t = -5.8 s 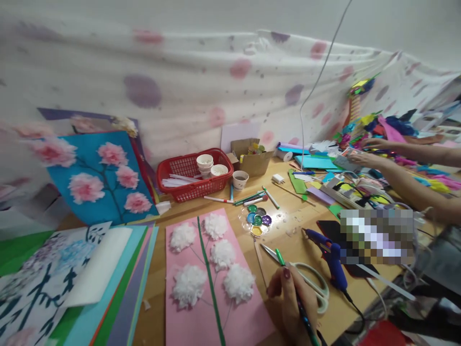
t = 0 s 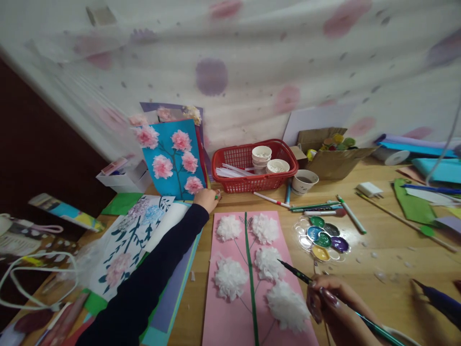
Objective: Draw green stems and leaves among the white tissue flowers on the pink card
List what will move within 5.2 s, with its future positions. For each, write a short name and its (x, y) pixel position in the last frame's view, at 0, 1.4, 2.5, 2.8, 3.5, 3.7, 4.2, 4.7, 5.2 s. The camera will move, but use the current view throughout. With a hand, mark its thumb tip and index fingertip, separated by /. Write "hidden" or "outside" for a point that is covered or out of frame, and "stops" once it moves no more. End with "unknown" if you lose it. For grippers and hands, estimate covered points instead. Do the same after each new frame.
green dual-tip marker pen: (342, 306) (294, 332) (297, 314) (296, 314) (307, 314) (305, 314) (310, 321) (315, 329) (309, 329)
light green marker cap: (217, 196) (227, 253) (219, 243) (222, 257) (228, 255) (228, 254) (216, 242) (224, 258) (222, 259)
dark green marker cap: (393, 339) outside outside outside outside outside outside outside outside
small white paper scrap: hidden (243, 273) (238, 257) (237, 258) (252, 267) (251, 267) (238, 255) (252, 269) (250, 271)
left hand: (219, 198)/(216, 193) (242, 257)/(237, 258) (237, 239)/(235, 247) (236, 235)/(236, 248) (254, 268)/(251, 258) (255, 265)/(248, 263) (244, 254)/(234, 252) (248, 268)/(255, 259) (250, 279)/(249, 267)
right hand: (323, 290)/(315, 291) (291, 329)/(279, 312) (285, 304)/(284, 295) (282, 302)/(280, 296) (301, 296)/(292, 290) (292, 301)/(289, 291) (299, 313)/(298, 307) (301, 321)/(301, 309) (300, 323)/(298, 312)

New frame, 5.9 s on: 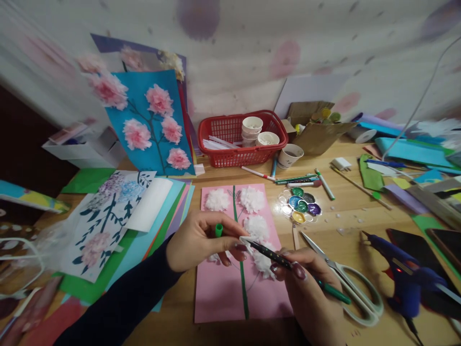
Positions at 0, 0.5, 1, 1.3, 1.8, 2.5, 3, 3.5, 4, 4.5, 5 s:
green dual-tip marker pen: (297, 270) (300, 272) (294, 270) (307, 276) (329, 263) (266, 194) (263, 198) stops
light green marker cap: (218, 230) (220, 227) (218, 224) (192, 213) (179, 211) hidden hidden hidden hidden hidden hidden
dark green marker cap: (336, 293) (339, 294) (335, 299) (349, 308) (382, 300) (285, 186) (278, 193) (277, 193) (275, 191) (275, 188) (276, 192)
small white paper scrap: (246, 242) (246, 241) (246, 234) (218, 216) (190, 208) (196, 206) stops
left hand: (245, 244)/(244, 239) (250, 237)/(241, 238) (252, 229)/(239, 233) (223, 215)/(212, 216) (185, 211)/(190, 211) (205, 221)/(221, 222) (206, 230)/(225, 223) (205, 227)/(222, 223) stops
right hand: (291, 266)/(287, 263) (300, 271)/(280, 271) (292, 264)/(283, 277) (305, 272)/(295, 276) (301, 251)/(293, 241) (238, 194)/(250, 204) (239, 196)/(248, 207) stops

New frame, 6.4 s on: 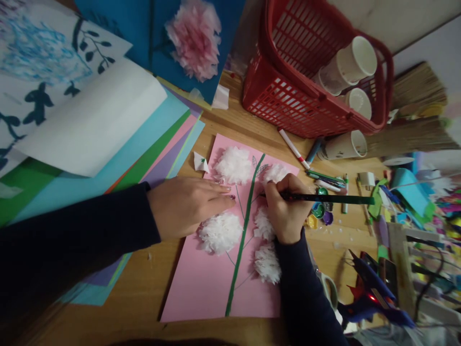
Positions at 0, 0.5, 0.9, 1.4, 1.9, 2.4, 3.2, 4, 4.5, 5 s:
green dual-tip marker pen: (318, 198) (318, 199) (318, 198) (320, 199) (322, 198) (331, 203) (322, 204) (316, 202) stops
dark green marker cap: (362, 200) (361, 206) (361, 202) (364, 205) (366, 203) (380, 210) (363, 209) (356, 206) (354, 202) (358, 207)
left hand: (208, 201)/(235, 205) (208, 200)/(233, 205) (209, 200)/(234, 205) (210, 200)/(233, 205) (211, 198)/(233, 203) (204, 200)/(232, 203) (199, 200)/(233, 203) stops
right hand: (272, 185)/(281, 200) (274, 178)/(280, 197) (272, 183)/(279, 198) (273, 179)/(281, 197) (272, 181)/(281, 199) (283, 183)/(291, 200) (282, 185)/(291, 203) (274, 183)/(282, 202) (275, 186)/(283, 202) (279, 188)/(289, 205)

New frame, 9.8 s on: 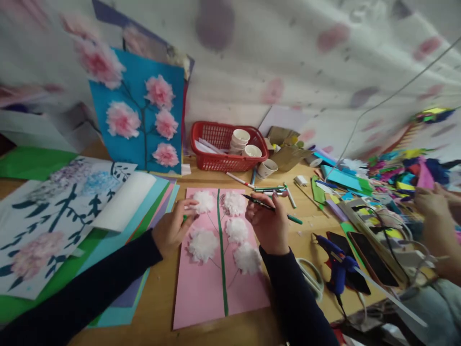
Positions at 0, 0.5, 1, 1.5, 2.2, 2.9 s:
green dual-tip marker pen: (272, 209) (280, 266) (272, 267) (258, 242) (284, 270) (296, 243)
light green marker cap: hidden (208, 242) (216, 258) (230, 258) (316, 271) (325, 256)
dark green marker cap: (295, 219) (321, 283) (314, 279) (280, 230) (221, 268) (211, 217)
left hand: (194, 215)/(198, 205) (222, 247)/(211, 239) (234, 269)/(223, 256) (231, 258)/(226, 266) (229, 274)/(204, 285) (214, 222)/(207, 235)
right hand: (273, 193)/(256, 198) (259, 256)/(255, 254) (256, 258)/(253, 262) (249, 257)/(240, 250) (286, 257)/(269, 249) (291, 243)/(283, 238)

